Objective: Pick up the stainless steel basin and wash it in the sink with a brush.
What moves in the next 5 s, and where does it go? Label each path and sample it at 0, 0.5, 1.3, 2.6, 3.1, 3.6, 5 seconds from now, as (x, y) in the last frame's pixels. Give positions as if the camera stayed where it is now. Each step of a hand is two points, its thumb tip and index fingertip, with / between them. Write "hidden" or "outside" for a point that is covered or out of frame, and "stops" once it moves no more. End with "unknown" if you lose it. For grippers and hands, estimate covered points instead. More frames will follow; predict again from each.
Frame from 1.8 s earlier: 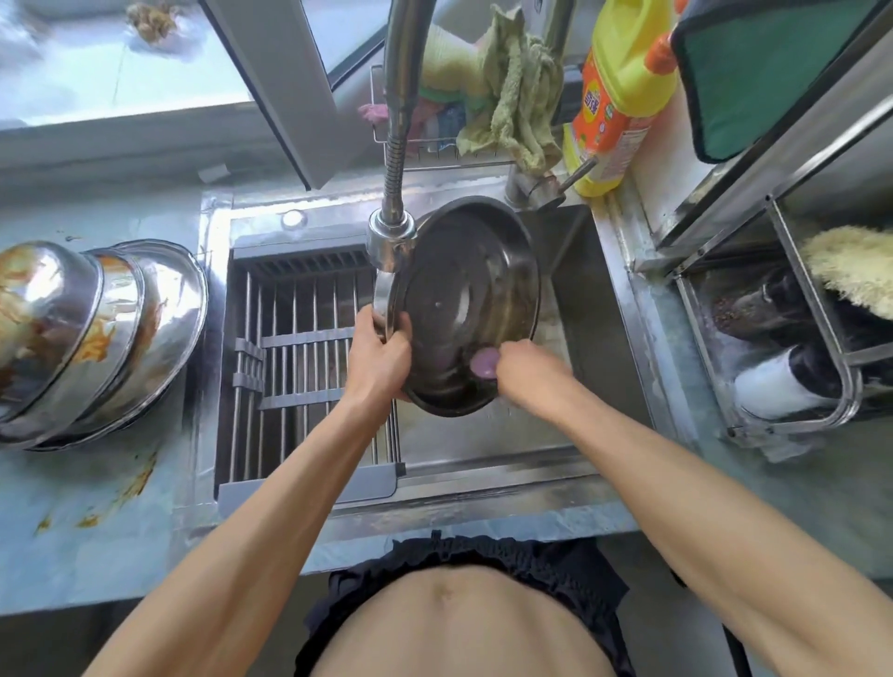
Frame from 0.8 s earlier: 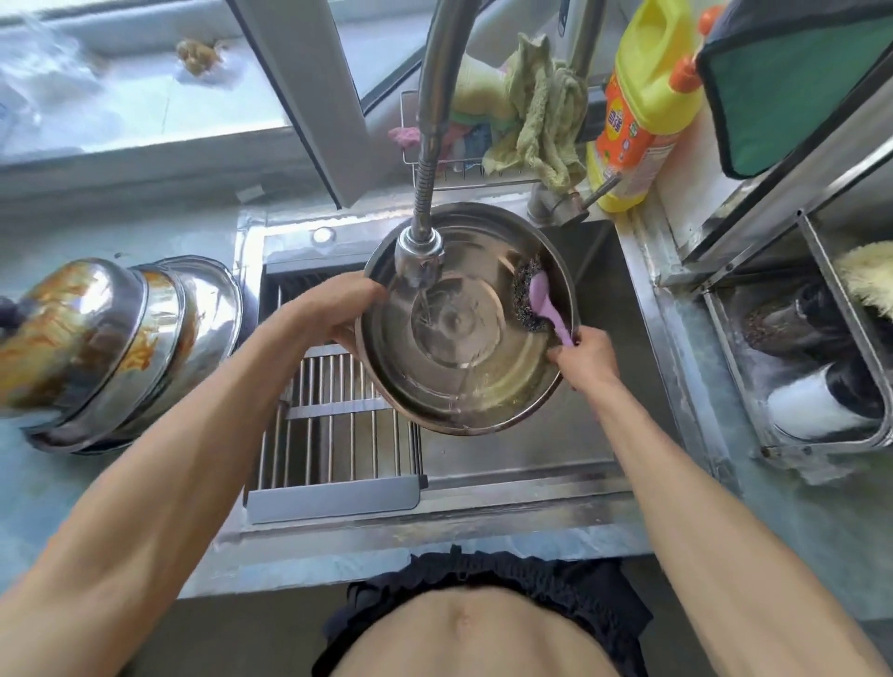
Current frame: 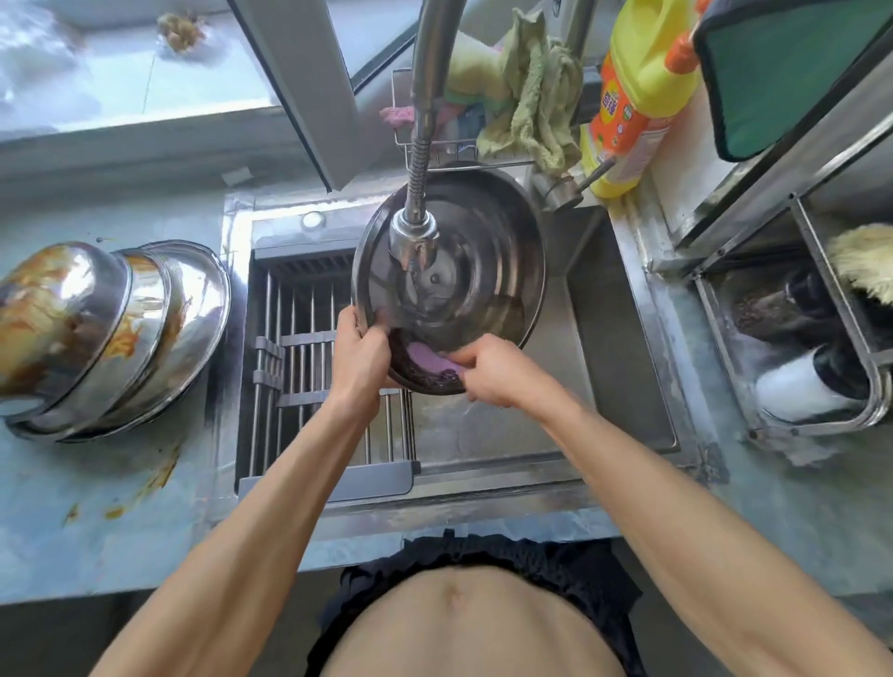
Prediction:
stainless steel basin-shaped lid with black knob: (449, 279) (459, 293) (471, 300) (446, 285) (466, 306) (468, 308) (454, 276)
purple-handled steel wool brush: (438, 364) (460, 374) (539, 348) (439, 369) (483, 379) (544, 351) (433, 356)
left hand: (388, 313)/(390, 308) (404, 329)/(398, 329) (419, 337)/(426, 344) (383, 317)/(387, 310) (411, 330)/(408, 335) (399, 343)/(406, 342) (388, 324)/(390, 308)
right hand: (463, 372)/(442, 369) (491, 380)/(482, 375) (528, 380)/(536, 378) (464, 371)/(455, 374) (507, 386)/(506, 381) (523, 376)/(543, 387) (459, 369)/(444, 368)

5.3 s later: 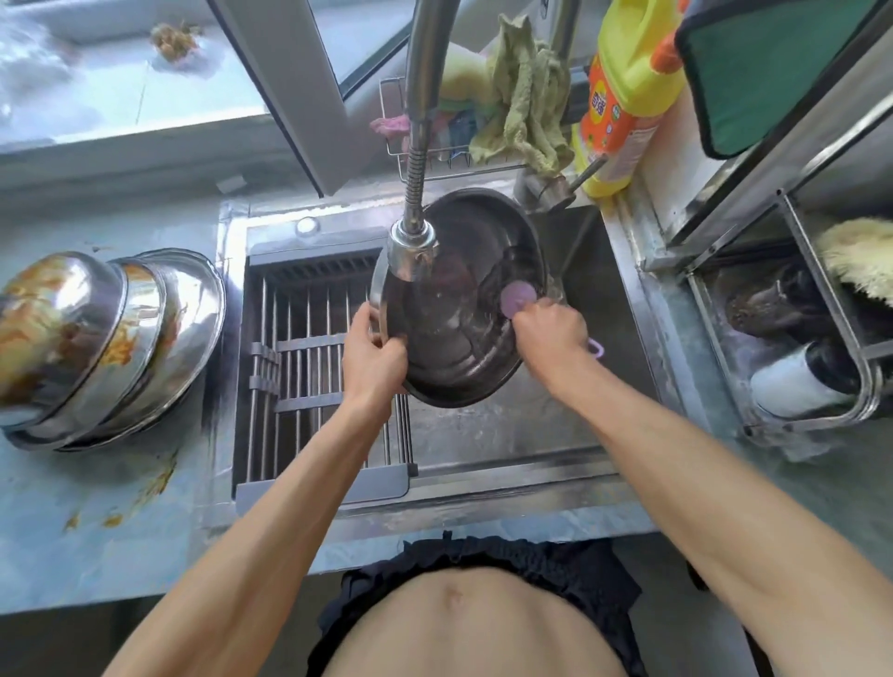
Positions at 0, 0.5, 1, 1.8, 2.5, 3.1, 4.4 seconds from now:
stainless steel basin-shaped lid with black knob: (460, 297) (458, 294) (456, 310) (488, 339) (471, 297) (484, 358) (505, 356)
purple-handled steel wool brush: (523, 302) (446, 376) (526, 328) (599, 298) (566, 297) (580, 318) (592, 333)
left hand: (399, 346)/(399, 323) (397, 317)/(398, 319) (381, 334)/(390, 341) (413, 343)/(411, 360) (384, 367)/(393, 336) (407, 350)/(409, 349) (425, 334)/(425, 350)
right hand: (534, 320)/(528, 313) (469, 381)/(449, 374) (536, 353)/(568, 345) (591, 341)/(592, 346) (567, 348)/(571, 347) (596, 354)/(602, 366) (605, 365)/(605, 375)

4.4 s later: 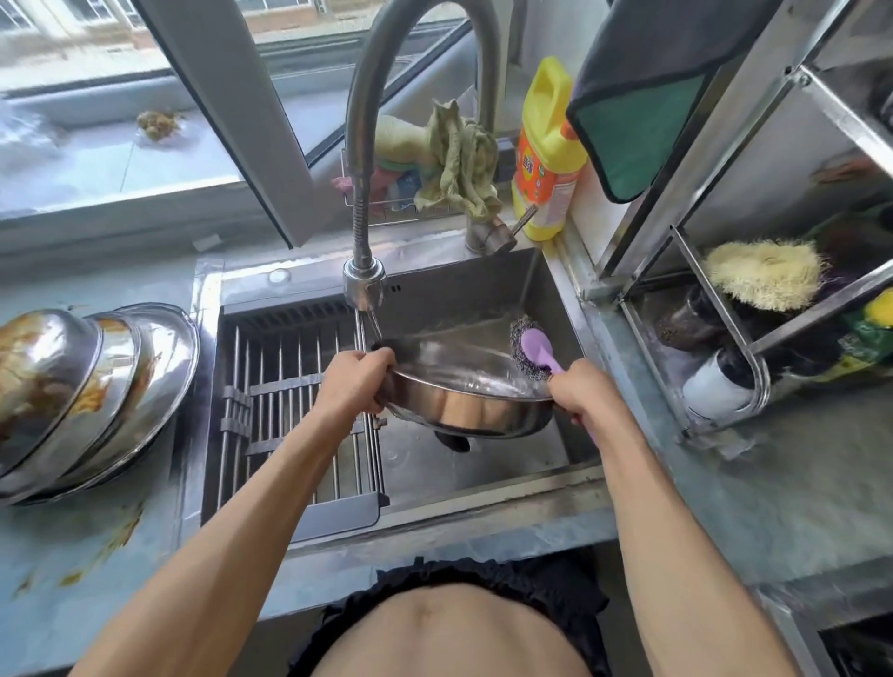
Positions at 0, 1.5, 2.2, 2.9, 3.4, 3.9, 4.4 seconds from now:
stainless steel basin-shaped lid with black knob: (463, 380) (430, 354) (423, 370) (409, 376) (422, 355) (410, 355) (422, 359)
purple-handled steel wool brush: (540, 355) (474, 349) (405, 338) (431, 354) (386, 389) (408, 405) (440, 334)
left hand: (389, 364)/(390, 378) (361, 384)/(352, 332) (348, 383)/(351, 331) (342, 383)/(350, 323) (350, 363)/(358, 321) (347, 357)/(350, 309) (356, 360)/(367, 311)
right hand: (554, 383)/(556, 392) (496, 364)/(491, 354) (438, 361)/(414, 347) (463, 378)/(445, 366) (418, 407)/(392, 389) (438, 421)/(416, 413) (475, 358)/(458, 342)

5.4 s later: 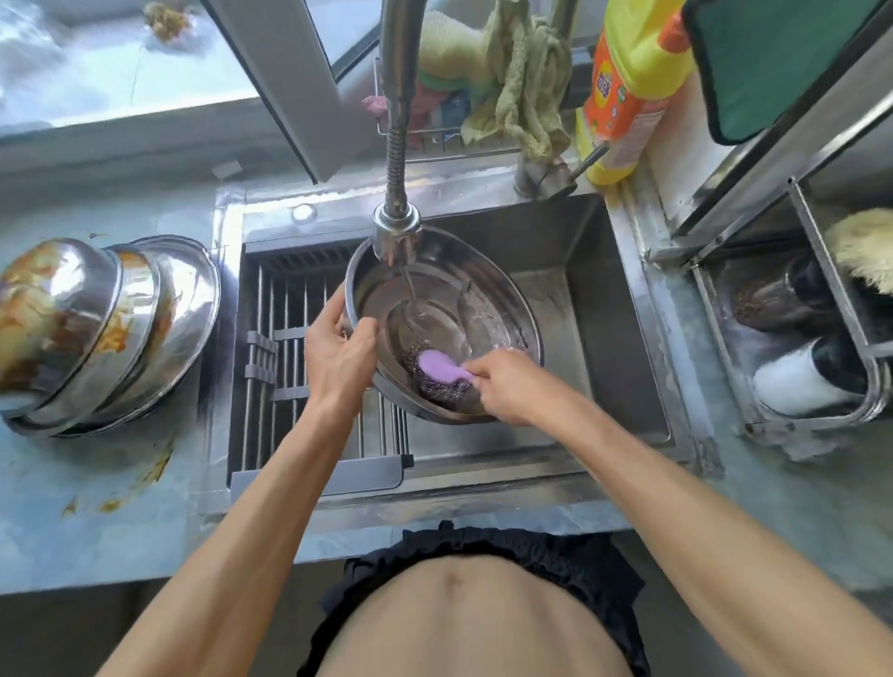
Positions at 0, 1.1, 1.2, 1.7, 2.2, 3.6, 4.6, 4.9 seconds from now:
stainless steel basin-shaped lid with black knob: (442, 324) (460, 328) (456, 328) (459, 333) (474, 339) (449, 337) (452, 364) (448, 361)
purple-handled steel wool brush: (446, 370) (413, 293) (442, 274) (525, 338) (572, 319) (523, 337) (436, 260) (499, 277)
left hand: (374, 331)/(383, 281) (380, 310)/(402, 273) (377, 316)/(397, 272) (383, 329)/(395, 309) (401, 310)/(405, 311) (385, 343)/(390, 298) (376, 370)/(386, 306) (375, 377)/(381, 313)
right hand: (482, 382)/(463, 386) (452, 316)/(428, 301) (479, 301)/(454, 286) (547, 358)/(553, 360) (575, 367)/(575, 366) (544, 350)/(544, 356) (463, 274)/(441, 260) (526, 298)/(502, 289)

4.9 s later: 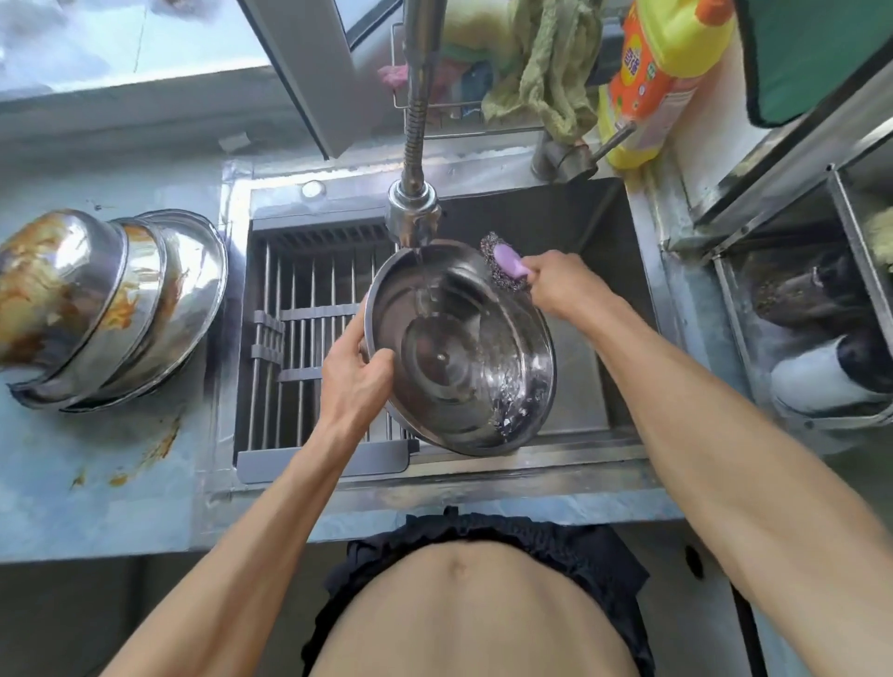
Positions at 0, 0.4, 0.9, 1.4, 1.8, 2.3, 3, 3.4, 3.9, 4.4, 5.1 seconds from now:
stainless steel basin-shaped lid with black knob: (459, 348) (465, 350) (462, 305) (476, 319) (481, 362) (486, 353) (493, 346) (495, 351) (484, 309) (494, 315) (466, 319)
purple-handled steel wool brush: (512, 262) (558, 340) (530, 369) (485, 372) (479, 382) (455, 308) (450, 299) (459, 295) (540, 268) (632, 246) (564, 318)
left hand: (384, 361)/(392, 296) (395, 372)/(394, 305) (401, 317)/(393, 268) (418, 307)/(404, 282) (436, 305)/(444, 305) (458, 360)/(467, 320) (456, 364)/(450, 309) (449, 366)/(441, 302) (410, 308)/(401, 273) (399, 353)/(408, 303) (391, 299)/(405, 257)
right hand: (540, 285)/(515, 275) (578, 356)/(554, 346) (552, 392)/(534, 366) (513, 401)/(497, 368) (505, 410)/(491, 377) (478, 334)/(468, 309) (477, 310)/(460, 293) (486, 307)/(464, 287) (548, 295)/(549, 294) (603, 302)/(634, 289) (549, 358)/(550, 354)

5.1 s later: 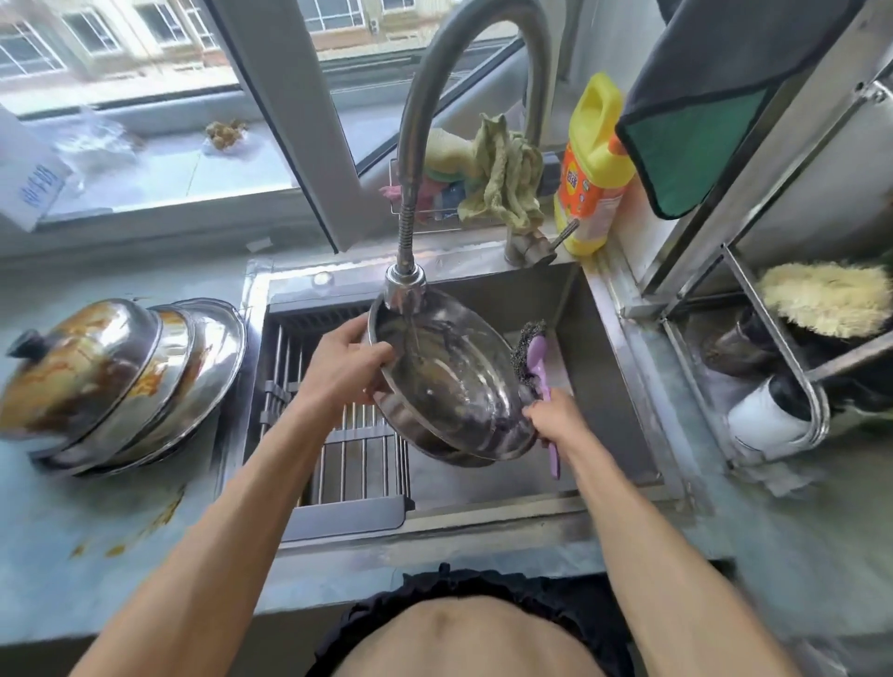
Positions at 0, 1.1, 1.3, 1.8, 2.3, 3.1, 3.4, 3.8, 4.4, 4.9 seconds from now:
stainless steel basin-shaped lid with black knob: (452, 377) (470, 381) (465, 369) (503, 378) (509, 382) (438, 391) (433, 380) (433, 391) (435, 373) (437, 380)
purple-handled steel wool brush: (540, 377) (547, 358) (557, 372) (584, 315) (562, 309) (510, 345) (501, 340) (514, 345) (508, 335) (525, 352)
left hand: (387, 357)/(398, 322) (392, 363)/(405, 338) (390, 382)/(401, 312) (429, 391)/(430, 375) (467, 381)/(472, 394) (391, 414)/(395, 413) (370, 360)/(390, 373) (366, 389)/(369, 388) (373, 394)/(385, 385) (368, 387)/(377, 386)
right hand: (530, 414)/(531, 410) (560, 399)/(566, 405) (542, 420)/(549, 416) (601, 360)/(607, 359) (563, 332)/(571, 360) (490, 358)/(499, 380) (478, 368)/(488, 369) (495, 345)/(491, 363) (481, 347)/(490, 354) (490, 334)/(504, 372)

